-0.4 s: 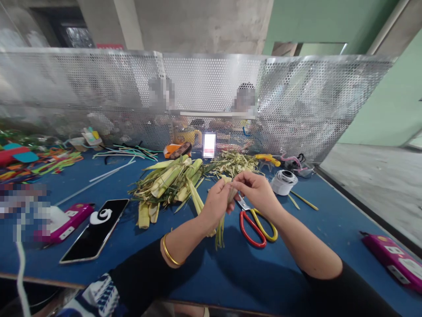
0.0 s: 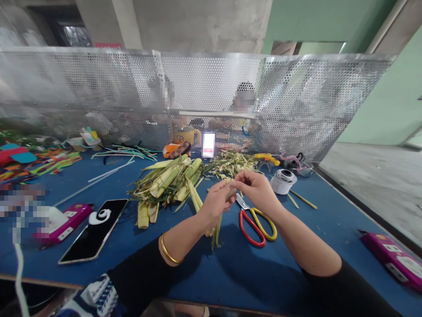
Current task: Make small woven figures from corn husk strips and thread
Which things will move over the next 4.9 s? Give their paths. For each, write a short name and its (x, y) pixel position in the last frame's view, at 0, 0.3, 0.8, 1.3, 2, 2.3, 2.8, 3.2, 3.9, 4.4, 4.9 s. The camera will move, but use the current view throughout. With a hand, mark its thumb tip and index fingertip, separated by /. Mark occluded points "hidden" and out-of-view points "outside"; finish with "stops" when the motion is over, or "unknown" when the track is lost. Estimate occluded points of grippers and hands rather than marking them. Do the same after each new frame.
bunch of corn husk strips: (222, 207) (222, 206) (222, 207) (223, 207) (227, 199) (240, 187) (262, 165) (230, 184) (216, 185) (235, 182) (234, 183)
left hand: (235, 184)/(235, 191) (236, 182)/(233, 192) (238, 188)/(238, 194) (242, 188)/(241, 195) (242, 187)/(237, 199) (240, 188)/(234, 199) (221, 177)/(223, 186) (230, 182)/(238, 188) (218, 178)/(219, 183) (233, 189)/(232, 200) (233, 185)/(238, 199)
right hand: (231, 182)/(236, 186) (232, 181)/(233, 180) (232, 182)/(233, 183) (233, 179)/(231, 183) (235, 184)/(238, 188) (251, 174)/(254, 177) (285, 158)/(284, 161) (230, 200)/(225, 197) (214, 223)/(215, 222) (232, 186)/(234, 186) (241, 179)/(243, 182)

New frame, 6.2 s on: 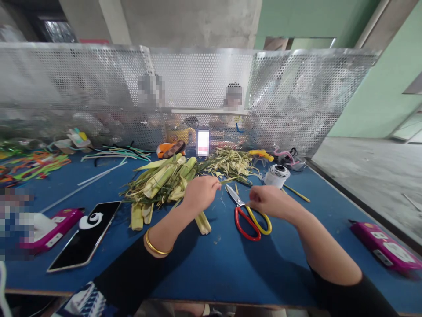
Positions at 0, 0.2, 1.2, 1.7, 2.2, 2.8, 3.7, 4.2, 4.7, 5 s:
bunch of corn husk strips: (220, 183) (219, 202) (217, 216) (220, 223) (219, 222) (221, 225) (210, 210) (205, 207) (201, 204) (200, 206)
red and yellow handled scissors: (245, 213) (245, 213) (226, 214) (226, 214) (226, 214) (226, 214) (226, 214) (226, 214) (225, 215) (264, 236)
white thread spool: (277, 177) (277, 177) (277, 177) (277, 177) (277, 177) (277, 177) (271, 187) (275, 190) (280, 189) (280, 189)
left hand: (217, 184)/(219, 192) (216, 202)/(216, 211) (237, 195)/(237, 202) (236, 202)/(237, 207) (230, 199)/(233, 203) (238, 202)/(238, 208) (224, 190)/(223, 194) (216, 186)/(218, 187) (214, 184)/(215, 185) (215, 184)/(215, 185)
right hand: (249, 202)/(252, 202) (252, 219)/(251, 212) (278, 171)/(273, 169) (266, 183)/(261, 183) (262, 184)/(259, 186) (251, 213)/(245, 216) (266, 183)/(271, 178) (270, 184)/(270, 171) (238, 226)/(232, 212) (261, 243)/(256, 226)

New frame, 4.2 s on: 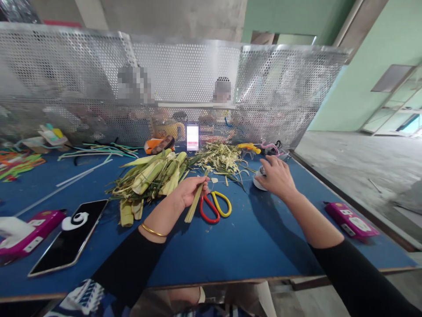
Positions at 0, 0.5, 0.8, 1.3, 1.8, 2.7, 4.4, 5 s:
bunch of corn husk strips: (196, 200) (192, 197) (191, 199) (192, 198) (192, 198) (193, 203) (205, 206) (220, 182)
red and yellow handled scissors: (212, 201) (214, 205) (250, 221) (258, 209) (261, 212) (255, 213) (265, 211) (265, 211)
left hand: (206, 179)/(208, 180) (205, 177)/(205, 178) (205, 177)/(205, 178) (208, 178)/(207, 179) (205, 177)/(206, 179) (214, 179)/(212, 184) (223, 189)/(224, 196) (220, 183)/(221, 191)
right hand: (256, 175)/(257, 163) (228, 215)/(222, 203) (249, 228)/(245, 214) (250, 197)/(248, 205) (257, 200)/(252, 209) (258, 214)/(261, 211) (238, 177)/(240, 181) (228, 192)/(229, 198)

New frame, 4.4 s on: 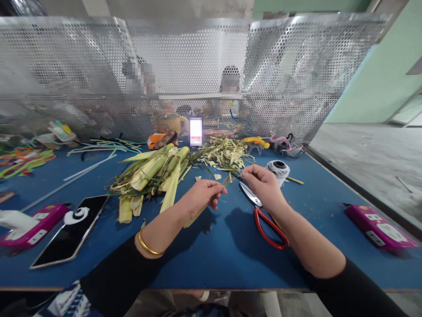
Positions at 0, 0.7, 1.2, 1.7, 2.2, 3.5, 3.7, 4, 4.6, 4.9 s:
bunch of corn husk strips: (204, 204) (221, 179) (222, 201) (219, 181) (219, 188) (221, 175) (222, 177) (218, 192) (221, 178) (227, 200)
left hand: (225, 187)/(226, 195) (221, 181)/(223, 189) (230, 201)/(232, 206) (220, 182)/(221, 188) (222, 189)/(224, 195) (219, 177)/(222, 181) (219, 180)/(223, 182) (226, 194)/(228, 199) (220, 181)/(223, 186) (232, 200)/(234, 205)
right hand: (241, 174)/(244, 179) (231, 190)/(231, 197) (233, 186)/(235, 193) (225, 202)/(219, 208) (230, 197)/(229, 208) (229, 184)/(230, 191) (227, 194)/(225, 202) (233, 186)/(236, 195) (227, 189)/(225, 195) (235, 179)/(237, 186)

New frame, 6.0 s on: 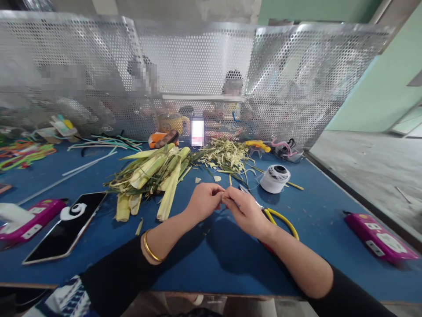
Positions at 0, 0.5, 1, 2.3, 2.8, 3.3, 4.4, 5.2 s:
bunch of corn husk strips: (222, 194) (211, 211) (213, 214) (217, 222) (220, 228) (219, 232) (211, 240) (210, 240)
left hand: (227, 194)/(227, 201) (226, 187)/(227, 188) (225, 187)/(226, 189) (229, 190)/(227, 194) (223, 193)/(225, 197) (221, 194)/(223, 199) (229, 208)/(228, 211) (231, 201)/(227, 205)
right hand: (224, 198)/(225, 208) (228, 189)/(229, 192) (224, 194)/(226, 201) (231, 194)/(234, 199) (230, 198)/(235, 205) (228, 209)/(224, 216) (225, 191)/(229, 199) (230, 201)/(232, 204)

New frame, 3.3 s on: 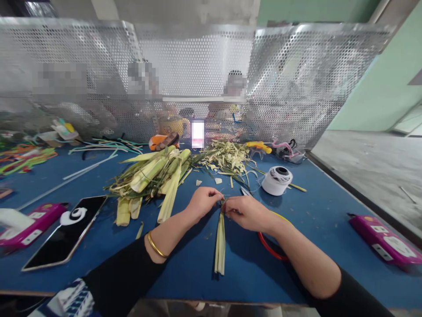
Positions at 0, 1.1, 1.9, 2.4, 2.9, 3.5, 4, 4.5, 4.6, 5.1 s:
bunch of corn husk strips: (221, 236) (212, 245) (211, 244) (212, 241) (205, 225) (218, 211) (214, 218) (208, 221) (206, 218) (200, 223)
left hand: (222, 197)/(224, 202) (231, 211)/(230, 215) (233, 204)/(228, 208) (230, 207)/(226, 204) (227, 203)/(227, 201) (224, 198)/(226, 199) (226, 196)/(226, 199) (223, 193)/(223, 197) (219, 191)/(219, 195) (215, 194)/(215, 198)
right hand: (230, 212)/(226, 219) (226, 194)/(231, 202) (231, 203)/(234, 207) (230, 204)/(231, 209) (229, 206)/(223, 197) (226, 201)/(225, 195) (227, 202)/(225, 201) (229, 199)/(230, 200) (231, 200)/(232, 201) (225, 204)/(226, 208)

